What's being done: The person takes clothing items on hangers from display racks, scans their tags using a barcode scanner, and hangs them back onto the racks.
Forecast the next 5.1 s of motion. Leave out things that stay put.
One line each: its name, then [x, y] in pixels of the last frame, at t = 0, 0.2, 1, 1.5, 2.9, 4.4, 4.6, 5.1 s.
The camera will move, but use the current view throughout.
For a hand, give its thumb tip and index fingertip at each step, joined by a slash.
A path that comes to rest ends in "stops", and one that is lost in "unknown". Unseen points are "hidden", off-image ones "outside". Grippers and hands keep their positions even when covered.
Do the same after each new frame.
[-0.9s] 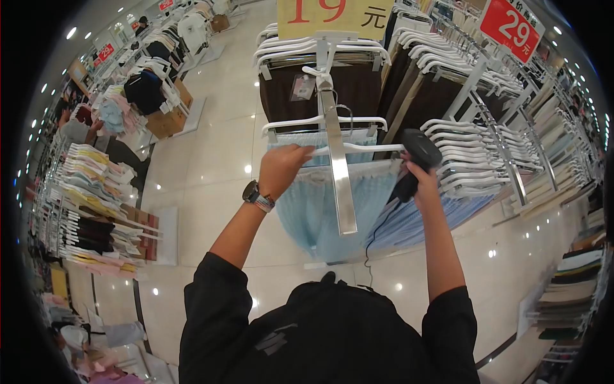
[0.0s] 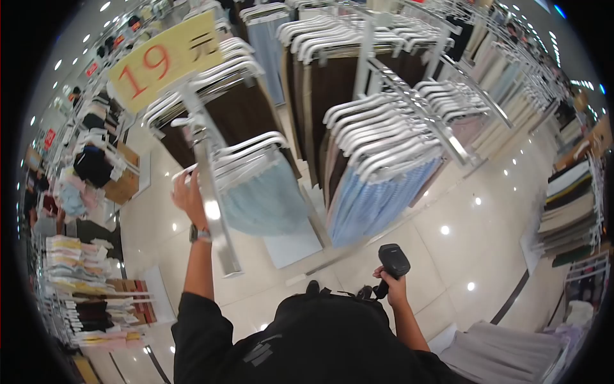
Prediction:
black barcode scanner: [391, 265] [408, 266] [469, 272] [486, 247] [511, 276] [499, 261] [492, 248] [369, 221]
periwinkle blue pants on white hanger: [374, 202] [374, 202] [404, 197] [452, 209] [490, 243] [476, 243] [453, 245] [318, 262]
left hand: [203, 183]/[196, 170] [272, 216]/[265, 201] [406, 165]/[400, 160] [449, 217]/[451, 208] [495, 257]/[497, 236] [471, 265]/[470, 243] [437, 273]/[442, 252] [285, 280]/[304, 258]
right hand: [381, 273]/[381, 266] [399, 276]/[399, 270] [460, 277]/[460, 274] [475, 254]/[477, 242] [508, 288]/[506, 283] [494, 274]/[491, 271] [487, 262]/[478, 240] [360, 237]/[350, 212]

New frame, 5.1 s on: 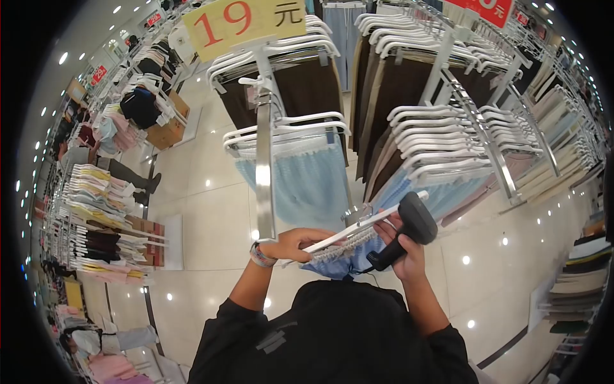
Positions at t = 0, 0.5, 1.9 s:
black barcode scanner: [412, 226] [340, 165] [467, 269]
periwinkle blue pants on white hanger: [350, 252] [283, 200] [341, 182]
left hand: [315, 260]/[338, 244] [247, 183]/[247, 174] [387, 196]/[387, 181]
right hand: [399, 238]/[396, 212] [329, 175]/[327, 155] [457, 278]/[457, 266]

